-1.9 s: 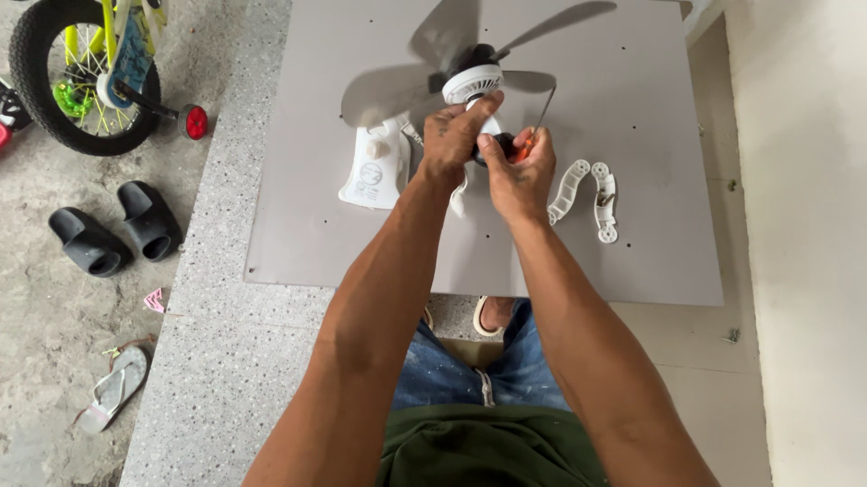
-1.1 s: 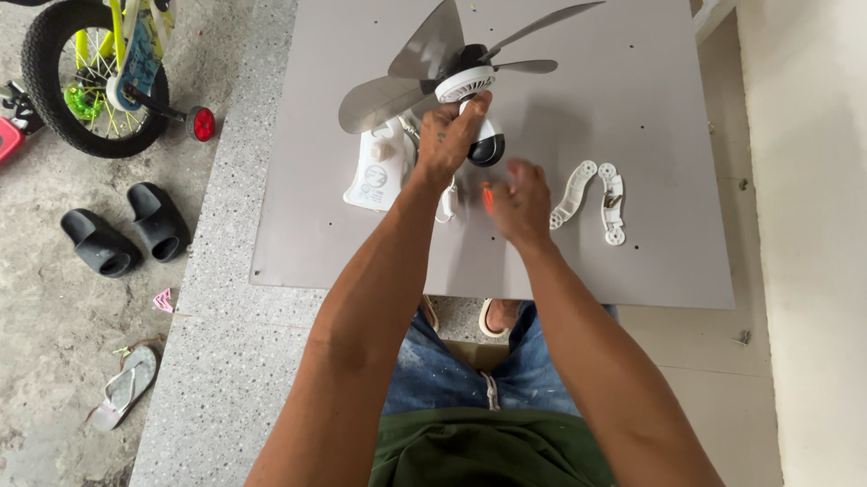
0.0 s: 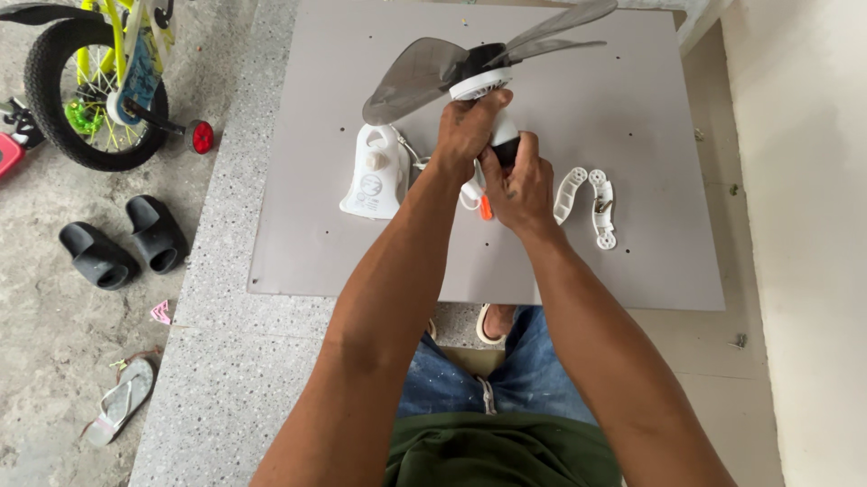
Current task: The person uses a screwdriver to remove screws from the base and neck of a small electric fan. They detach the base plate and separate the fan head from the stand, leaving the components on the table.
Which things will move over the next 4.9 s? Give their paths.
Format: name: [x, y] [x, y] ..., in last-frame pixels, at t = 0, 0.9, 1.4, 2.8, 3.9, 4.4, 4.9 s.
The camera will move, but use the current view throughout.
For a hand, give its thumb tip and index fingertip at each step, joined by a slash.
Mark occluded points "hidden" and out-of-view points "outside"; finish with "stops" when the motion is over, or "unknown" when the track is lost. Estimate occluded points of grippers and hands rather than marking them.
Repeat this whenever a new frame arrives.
black motor end cap: [507, 150] [510, 137] [520, 131] [506, 146] [509, 151] stops
right hand: [482, 150]/[510, 140] [488, 132]/[493, 119] [514, 118]/[496, 130] [493, 143]/[492, 140] [492, 147]/[507, 152] [496, 149]/[509, 146] [499, 154]/[517, 152]

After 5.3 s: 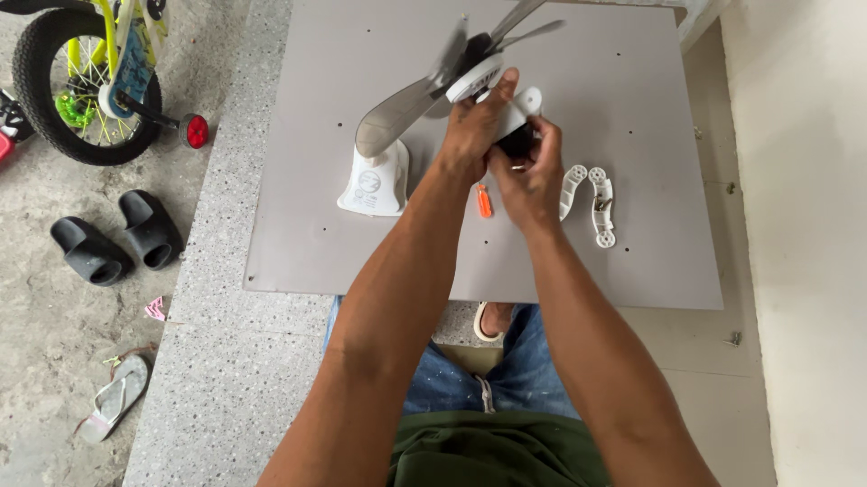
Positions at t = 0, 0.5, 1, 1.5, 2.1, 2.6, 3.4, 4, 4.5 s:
small fan head with grey blades: [474, 78] [472, 70] [490, 67] [474, 58] [425, 54] [419, 63] [434, 67] [440, 78] [443, 78]
orange-handled screwdriver: [484, 199] [484, 199] [484, 199] [484, 199] [484, 199] [484, 199] [518, 175] [519, 133] [517, 132]
black motor end cap: [516, 141] [517, 135] [527, 138] [510, 134] [531, 170] [516, 173] [519, 171] stops
left hand: [515, 84]/[507, 86] [508, 88]/[514, 89] [530, 82]/[532, 98] [505, 70]/[504, 78] [463, 61]/[451, 61] [464, 63]/[447, 66] [450, 58]/[468, 90] [463, 67]/[476, 98] [468, 69]/[481, 103]
right hand: [494, 145]/[523, 126] [492, 137]/[518, 129] [541, 121]/[523, 123] [501, 141]/[515, 114] [521, 182]/[546, 157] [512, 188]/[530, 158] [521, 168]/[520, 180] [522, 137]/[524, 158] [523, 135]/[524, 155]

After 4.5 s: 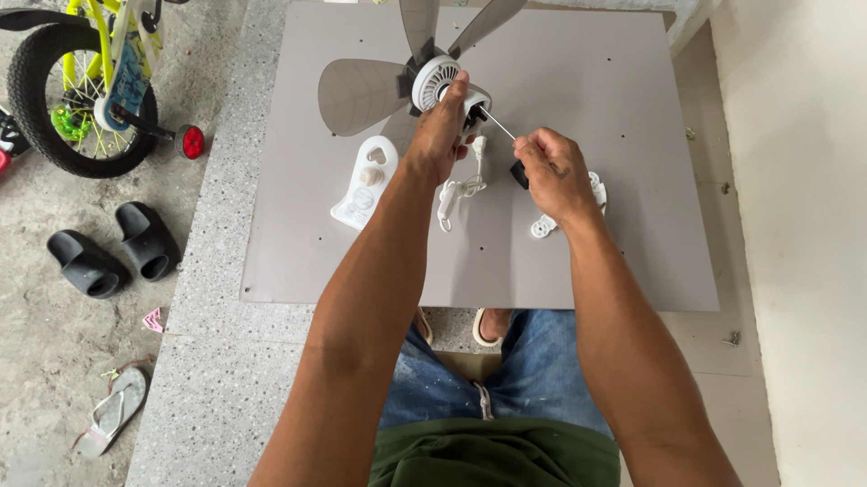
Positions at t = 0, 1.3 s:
right hand: [518, 139]/[519, 159] [520, 146]/[523, 131]

